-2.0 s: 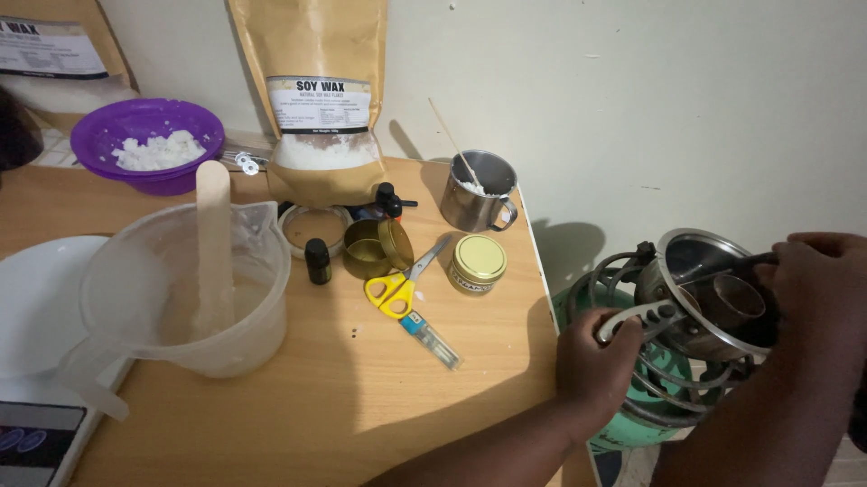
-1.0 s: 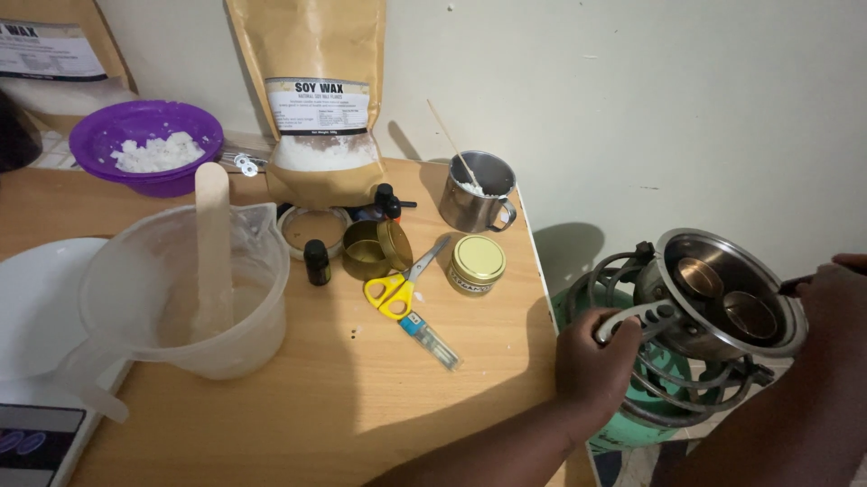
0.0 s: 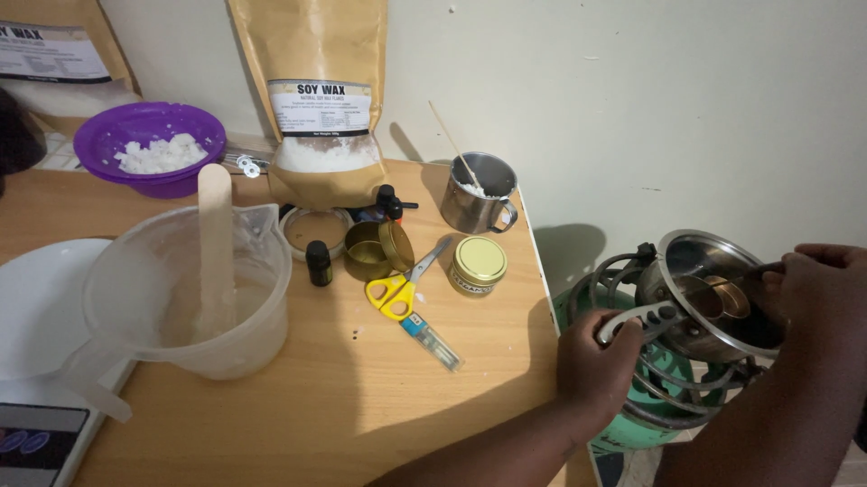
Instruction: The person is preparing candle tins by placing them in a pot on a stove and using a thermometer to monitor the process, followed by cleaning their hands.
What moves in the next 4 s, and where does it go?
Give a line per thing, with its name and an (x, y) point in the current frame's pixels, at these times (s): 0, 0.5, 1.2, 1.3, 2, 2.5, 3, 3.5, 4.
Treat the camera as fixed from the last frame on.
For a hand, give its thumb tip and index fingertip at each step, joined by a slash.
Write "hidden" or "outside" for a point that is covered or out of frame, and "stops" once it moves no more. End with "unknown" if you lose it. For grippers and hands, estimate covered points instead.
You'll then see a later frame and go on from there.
black digital probe thermometer: (761, 271) (763, 268) (747, 256) (750, 259) (752, 265) (772, 268) (760, 266) stops
small open metal candle tin: (699, 299) (687, 282) (685, 277) (685, 277) (690, 280) (701, 281) stops
shallow gold tin lid: (729, 296) (732, 306) (732, 324) stops
right hand: (786, 262)/(800, 248) (782, 259)/(800, 248) (773, 247)/(774, 239) (772, 251)/(771, 243) (760, 268)/(769, 249) (795, 264)/(812, 245) (769, 273)/(782, 250) (775, 267)/(776, 252) (780, 266)/(789, 249)

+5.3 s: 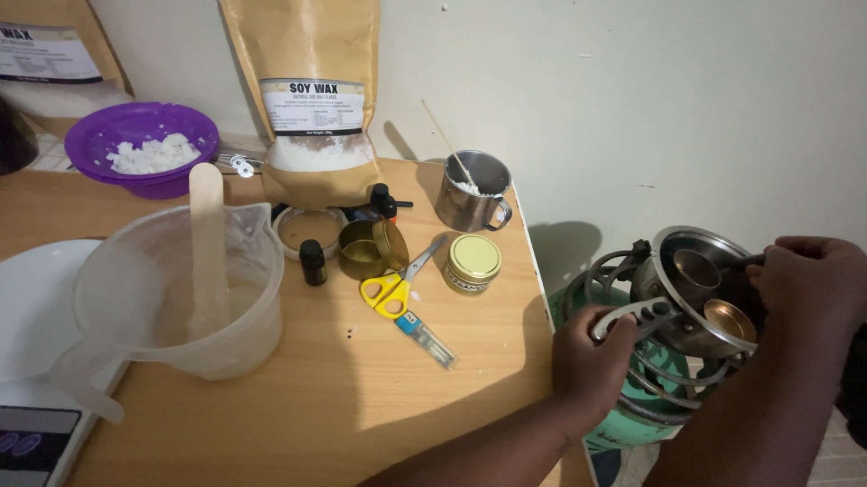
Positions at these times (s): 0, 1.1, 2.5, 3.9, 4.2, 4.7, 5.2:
black digital probe thermometer: (749, 261) (753, 262) hidden outside outside outside outside
left hand: (630, 318)/(631, 326) (631, 319)/(631, 327) (570, 287)/(579, 291) (339, 334)/(370, 321) (339, 365)/(364, 334) (50, 282)/(78, 280) outside

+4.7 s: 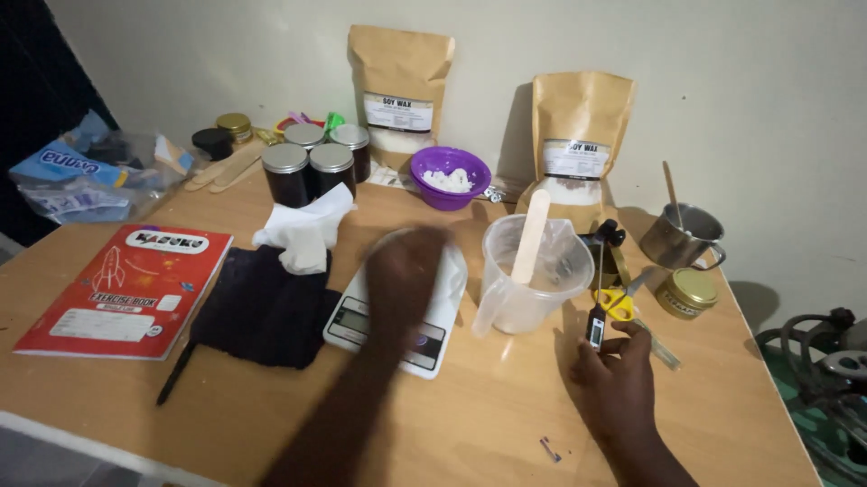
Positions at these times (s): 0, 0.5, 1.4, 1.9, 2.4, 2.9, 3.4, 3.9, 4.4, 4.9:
black digital probe thermometer: (596, 318) (556, 314) (577, 307) stops
small white paper tissue: (303, 253) (314, 229) (532, 271) (660, 344) (643, 351) (628, 351) (604, 329) (596, 327) (559, 356) (565, 353)
clear plastic measuring jug with wooden stirrer: (535, 272) (535, 272) (535, 272) (535, 272) (523, 253) (518, 238) (508, 224) stops
left hand: (447, 245)/(450, 247) (315, 242)/(294, 218) (480, 281)/(473, 265) (587, 352)/(583, 330) (553, 318)/(552, 288) (528, 328)/(520, 284) (593, 340)/(575, 303) (556, 316)/(550, 304) (556, 312)/(598, 325) (567, 316)/(586, 329)
right hand: (582, 338)/(609, 327) (586, 330)/(608, 328) (650, 337)/(638, 330) (656, 343)/(671, 322) (676, 331)/(658, 326) (658, 332)/(638, 327) (603, 340)/(620, 312) (610, 330)/(616, 325) (614, 346)/(589, 327) (615, 345)/(620, 304)

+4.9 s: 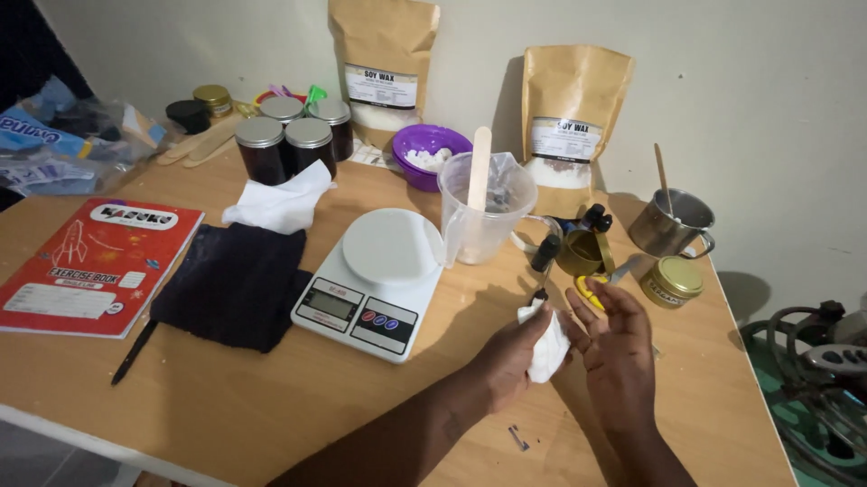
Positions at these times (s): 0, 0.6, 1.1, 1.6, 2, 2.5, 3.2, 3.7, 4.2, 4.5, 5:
small white paper tissue: (545, 342) (569, 345) (558, 324) (568, 319) (593, 315) (600, 312) (538, 320) (542, 328) (558, 328) (557, 326) (549, 336)
left hand: (547, 305)/(566, 318) (577, 351)/(576, 325) (567, 328)/(569, 321) (570, 323)/(569, 308) (574, 327)/(548, 317) (572, 330)/(563, 316) (555, 308)/(552, 302) (551, 324)/(545, 311) (546, 322)/(545, 315) (559, 326)/(549, 310) (566, 327)/(520, 329)
right hand: (592, 335)/(599, 292) (660, 338)/(634, 280) (668, 319)/(663, 283) (584, 320)/(572, 317) (642, 307)/(630, 293) (655, 299)/(633, 305) (568, 352)/(543, 346) (551, 330)/(544, 301) (580, 323)/(582, 313) (575, 320)/(577, 313) (577, 324)/(573, 319)

